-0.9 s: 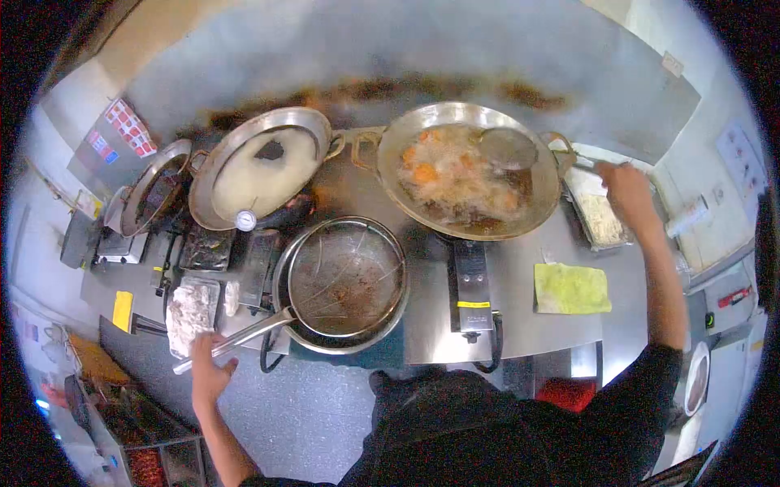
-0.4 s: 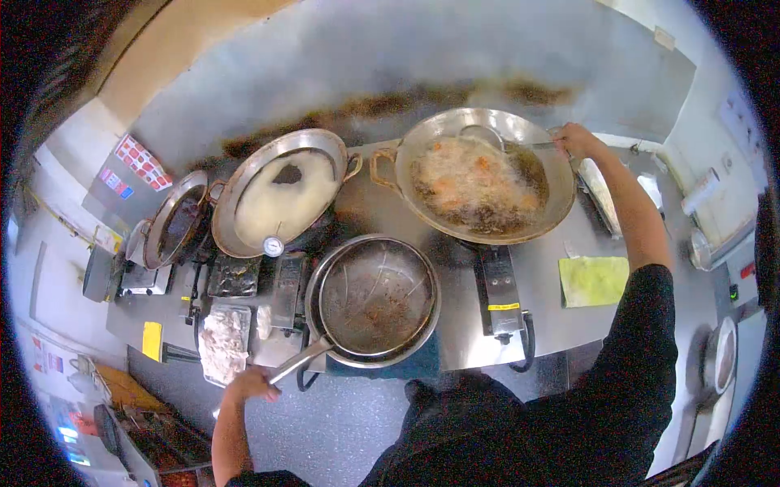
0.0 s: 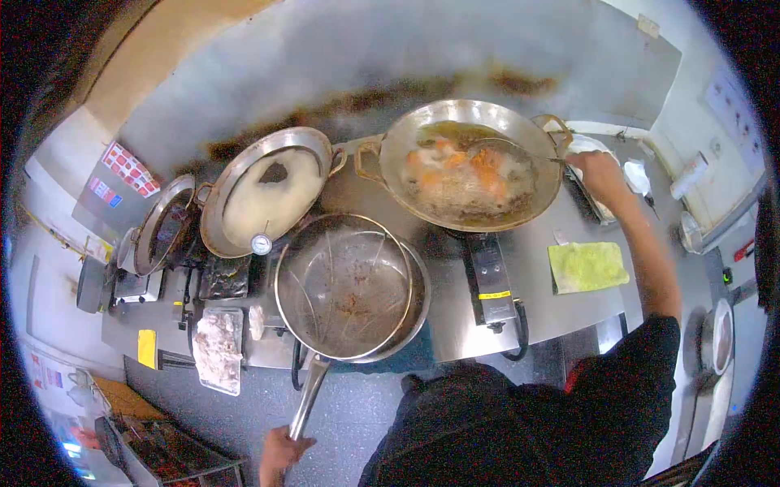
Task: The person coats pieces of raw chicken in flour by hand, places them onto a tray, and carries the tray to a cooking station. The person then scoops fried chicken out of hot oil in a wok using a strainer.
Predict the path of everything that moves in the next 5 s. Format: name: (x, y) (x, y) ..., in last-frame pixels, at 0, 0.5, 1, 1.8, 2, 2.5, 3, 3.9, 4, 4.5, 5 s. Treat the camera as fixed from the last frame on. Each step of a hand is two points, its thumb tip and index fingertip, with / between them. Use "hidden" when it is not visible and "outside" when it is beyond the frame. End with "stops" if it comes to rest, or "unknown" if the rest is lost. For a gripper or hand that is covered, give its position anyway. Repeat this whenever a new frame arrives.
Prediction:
large long-handled mesh strainer: (341, 296) (357, 185) (418, 124) (460, 177) (469, 177) (478, 174) (477, 173) (484, 177) (486, 178) (482, 179) (492, 184)
small fine-mesh skimmer: (492, 156) (521, 156) (570, 143) (537, 122) (519, 110) (554, 102) (517, 124) (484, 129) (505, 114) (568, 157) (562, 118)
batch of fried chicken pieces: (461, 172) (461, 172) (461, 172) (479, 171) (487, 168) (503, 161) (492, 159) (486, 163) (481, 163) (474, 160) (484, 165)
left hand: (312, 444)/(301, 446) (323, 392)/(308, 397) (370, 242)/(358, 233) (465, 257)/(459, 268) (463, 255)/(455, 267) (473, 262)/(462, 260) (476, 265)/(463, 268) (496, 263)/(485, 267) (495, 266)/(483, 272) (493, 273)/(485, 279) (494, 283)/(482, 286)
right hand: (587, 169)/(576, 162) (602, 195)/(594, 176) (592, 157)/(594, 155) (560, 156)/(561, 154) (559, 141)/(559, 141) (593, 138)/(592, 134) (562, 163)/(562, 155) (567, 163)/(561, 145) (585, 154)/(581, 138) (587, 185)/(588, 189) (619, 196)/(617, 185)

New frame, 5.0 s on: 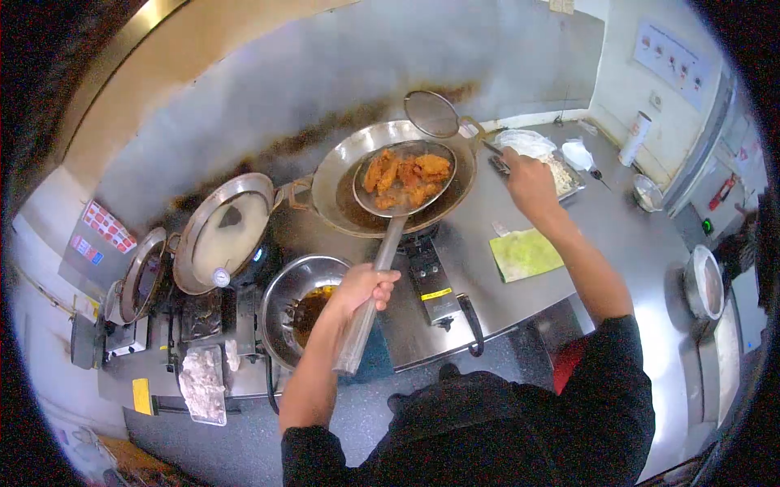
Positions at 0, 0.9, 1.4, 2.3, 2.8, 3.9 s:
large long-handled mesh strainer: (403, 191) (368, 163) (337, 202) (312, 335) (321, 348) (313, 338)
small fine-mesh skimmer: (433, 114) (438, 183) (424, 191) (394, 259) (394, 259) hidden
batch of fried chicken pieces: (405, 178) (375, 151) (343, 188) (309, 332) (320, 342) (307, 329)
left hand: (398, 273)/(388, 278) (380, 251)/(374, 254) (340, 349)/(335, 347) (333, 442)/(329, 448) (319, 459)/(329, 443) outside
right hand: (515, 168)/(511, 158) (531, 216)/(524, 205) (492, 216)/(492, 205) (507, 480)/(515, 473) (476, 451)/(478, 441) (257, 408)/(259, 405)

